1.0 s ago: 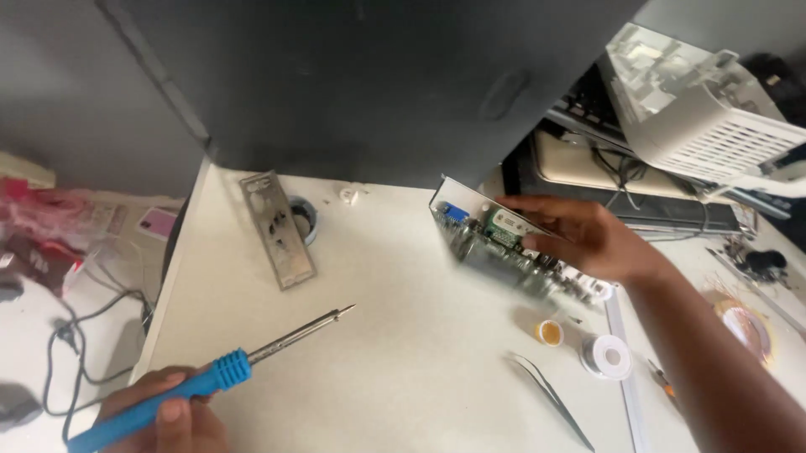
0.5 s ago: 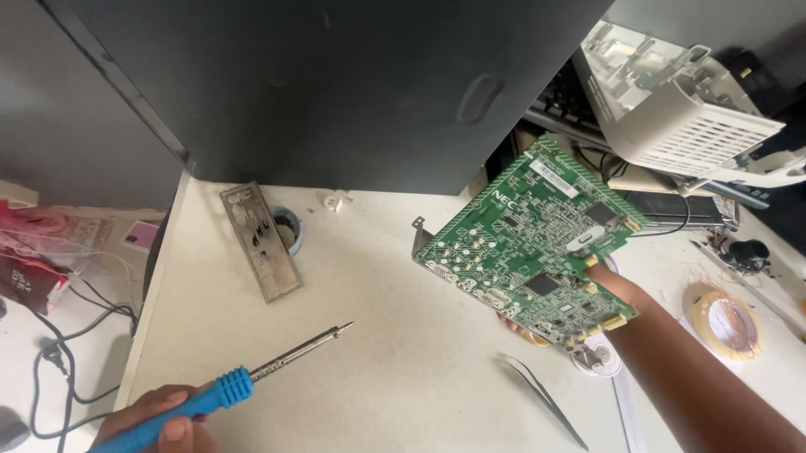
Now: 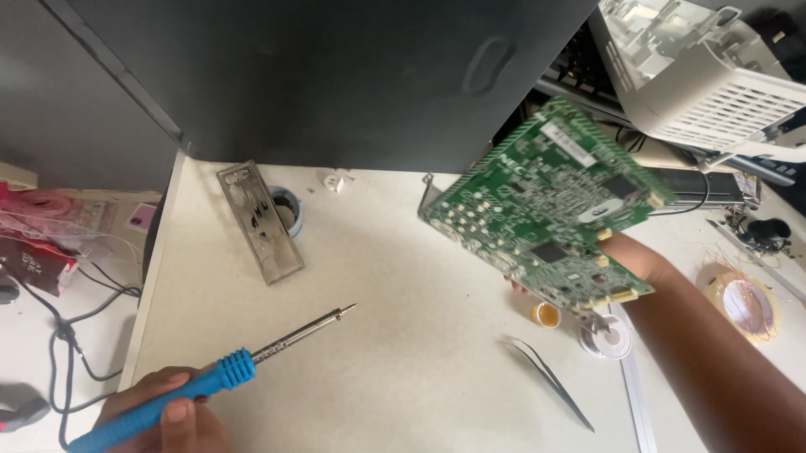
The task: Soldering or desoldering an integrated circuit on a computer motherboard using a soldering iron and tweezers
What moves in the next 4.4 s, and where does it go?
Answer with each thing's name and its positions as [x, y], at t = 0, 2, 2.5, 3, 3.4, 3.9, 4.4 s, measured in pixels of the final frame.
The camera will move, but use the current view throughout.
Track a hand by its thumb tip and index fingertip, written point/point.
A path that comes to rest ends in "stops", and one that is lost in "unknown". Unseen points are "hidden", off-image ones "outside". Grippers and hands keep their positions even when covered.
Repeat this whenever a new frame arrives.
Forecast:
blue-handled soldering iron: [222, 375] [213, 376] [207, 374] [205, 370] [171, 371] [243, 334] [289, 302]
green circuit board: [542, 211] [541, 241] [524, 240] [523, 197] [446, 257] [424, 275] [444, 279]
left hand: [173, 380]/[174, 380] [170, 400]/[179, 390] [170, 398]/[184, 380] [153, 386]/[162, 380] [119, 390]/[121, 387] [211, 355]/[196, 336] [257, 311]/[255, 300]
right hand: [547, 256]/[519, 227] [496, 211]/[481, 186] [505, 202]/[485, 166] [499, 205]/[474, 163] [480, 221]/[455, 188] [449, 230]/[427, 211] [533, 369]/[561, 346]

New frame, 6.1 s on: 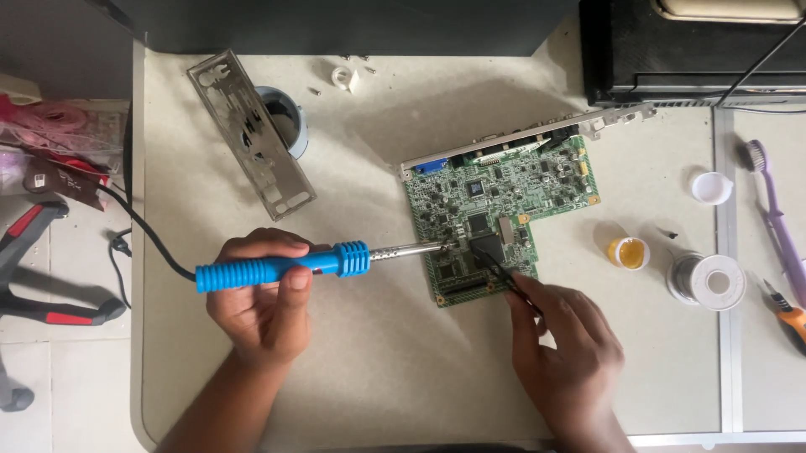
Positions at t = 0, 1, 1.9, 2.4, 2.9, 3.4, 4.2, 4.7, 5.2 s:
black curved tweezers: [509, 282] [487, 251] stops
right hand: [518, 290]/[519, 280] [503, 264]/[497, 255] stops

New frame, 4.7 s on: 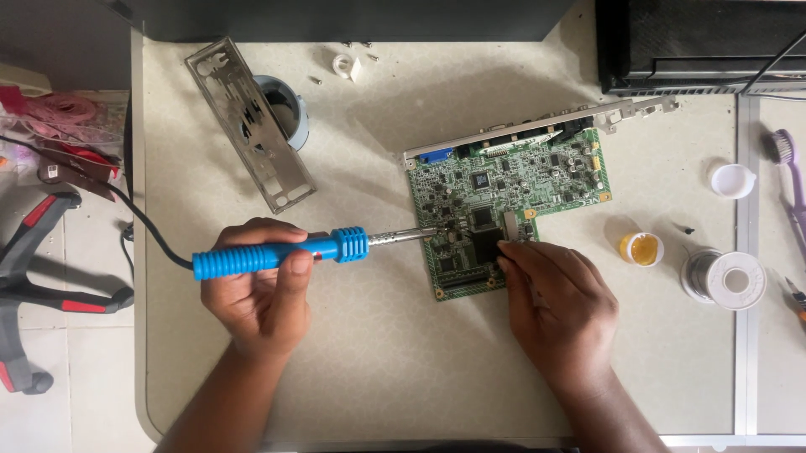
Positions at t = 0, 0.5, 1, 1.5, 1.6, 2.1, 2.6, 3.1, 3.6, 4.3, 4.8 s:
blue-handled soldering iron: [330, 248] [330, 249] [341, 254] [344, 255] [344, 257] [345, 261] [346, 260] [358, 243] [348, 214] [357, 202] [366, 208]
black curved tweezers: [491, 245] [491, 246] [504, 248] [513, 251] [513, 250] [513, 251] [514, 251] [531, 255] [515, 250] [542, 214] [535, 215]
left hand: [299, 253]/[291, 240] [298, 256]/[291, 242] [312, 260]/[302, 247] [316, 262]/[302, 251] [317, 265]/[303, 251] [319, 268]/[305, 254] [321, 269]/[304, 254] [345, 246]/[330, 230] [336, 215]/[319, 195] [350, 202]/[333, 184] [359, 214]/[339, 195]
right hand: [509, 258]/[506, 246] [509, 257]/[505, 247] [518, 256]/[515, 245] [521, 256]/[520, 244] [522, 256]/[519, 244] [519, 257]/[519, 245] [521, 256]/[519, 244] [528, 257]/[532, 242] [511, 255]/[517, 240] [536, 218]/[549, 206] [535, 221]/[544, 205]

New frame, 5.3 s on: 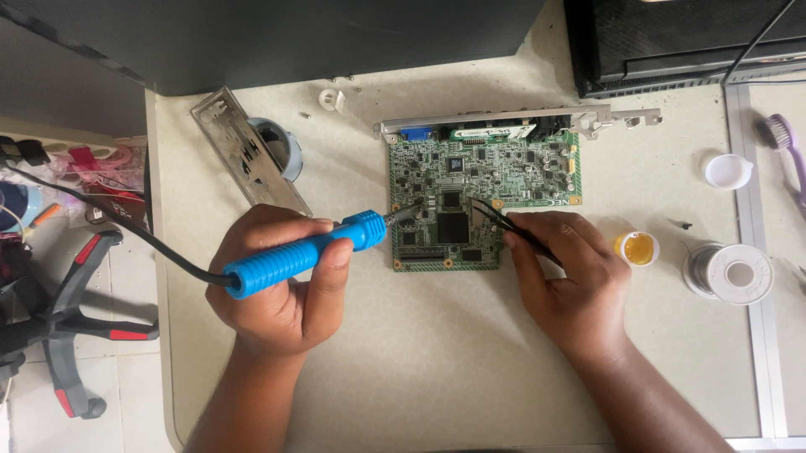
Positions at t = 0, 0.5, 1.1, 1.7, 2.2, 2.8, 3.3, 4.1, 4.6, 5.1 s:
blue-handled soldering iron: [343, 237] [343, 240] [343, 239] [339, 238] [339, 238] [335, 235] [332, 234] [323, 238] [321, 239] [335, 238]
black curved tweezers: [514, 229] [515, 229] [515, 228] [514, 229] [514, 229] [511, 229] [473, 222] [457, 215] [463, 218] [518, 253]
left hand: [336, 242]/[320, 228] [335, 246]/[318, 229] [336, 243]/[322, 229] [333, 243]/[317, 226] [334, 242]/[318, 224] [329, 237]/[312, 222] [329, 237]/[316, 223] [329, 240]/[310, 231] [324, 242]/[304, 236] [333, 239]/[322, 228]
right hand: [513, 233]/[517, 217] [515, 233]/[516, 217] [516, 232]/[517, 219] [517, 234]/[518, 220] [515, 235]/[517, 219] [513, 233]/[514, 219] [485, 227]/[477, 219] [471, 223]/[466, 218] [476, 226]/[470, 219] [535, 265]/[534, 254]

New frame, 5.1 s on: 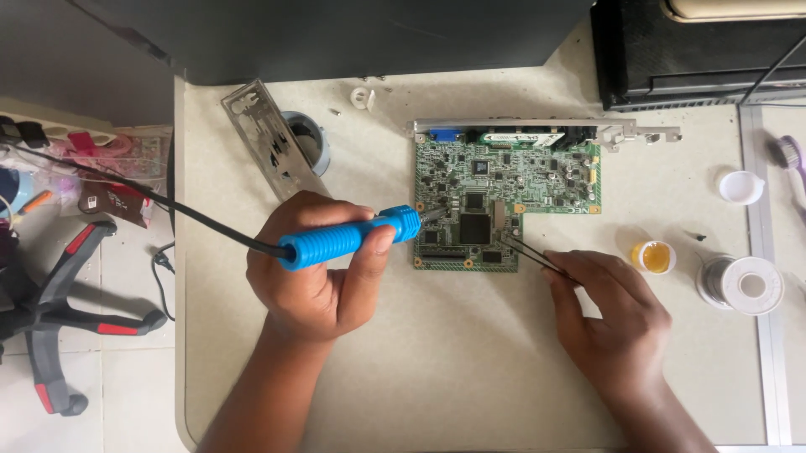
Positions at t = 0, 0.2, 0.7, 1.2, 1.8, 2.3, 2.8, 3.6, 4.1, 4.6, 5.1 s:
blue-handled soldering iron: [378, 230] [382, 231] [379, 227] [376, 227] [351, 230] [341, 231] [343, 221] [351, 221] stops
black curved tweezers: [538, 257] [537, 258] [538, 256] [523, 306] [545, 318] stops
small jar of yellow flux: [654, 257] [654, 257] [654, 257] [654, 257] [658, 259] [601, 237] [501, 184] [498, 187] stops
left hand: [378, 231]/[364, 220] [383, 232]/[366, 221] [379, 228]/[363, 214] [367, 228]/[348, 211] [321, 248]/[293, 222] [323, 241]/[302, 220] [308, 231]/[299, 218] [317, 227]/[306, 225] [319, 226]/[314, 225] stops
right hand: [555, 269]/[556, 258] [553, 267]/[552, 258] [554, 266]/[553, 255] [544, 317]/[540, 299] [631, 272]/[695, 283] [583, 267]/[659, 259] [498, 208]/[575, 193] [490, 211]/[570, 192] stops

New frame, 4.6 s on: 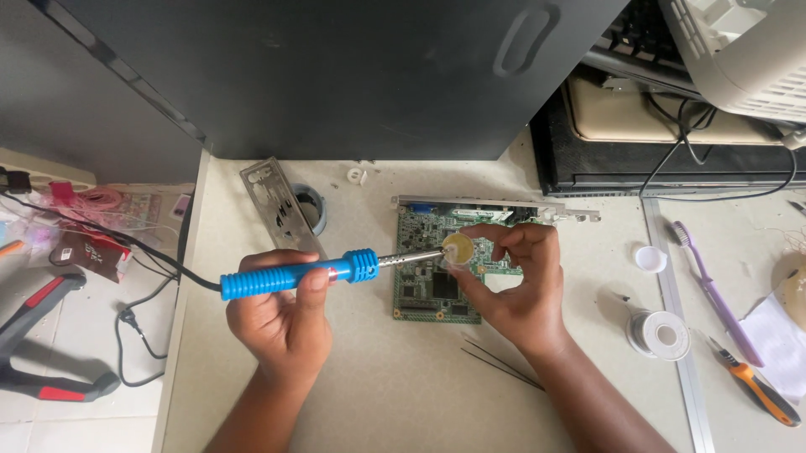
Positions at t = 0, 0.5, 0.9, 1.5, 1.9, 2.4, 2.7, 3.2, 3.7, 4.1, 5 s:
blue-handled soldering iron: [344, 268] [346, 269] [340, 269] [330, 269] [325, 275] [325, 276] [325, 272] [334, 269] stops
black curved tweezers: [502, 365] [502, 365] [502, 365] [502, 365] [502, 365] [511, 338] [479, 290] [469, 284] [463, 286] [461, 284] [454, 282]
small jar of yellow flux: [457, 249] [457, 250] [470, 252] [573, 316] stops
right hand: [454, 269]/[509, 255] [453, 268]/[507, 256] [467, 272]/[517, 249] [569, 332]/[606, 321] [506, 400]/[528, 365] [519, 351]/[517, 343] [484, 299]/[477, 284] [478, 288]/[474, 280] [473, 290]/[468, 278] [471, 288]/[467, 277] [462, 283]/[460, 280]

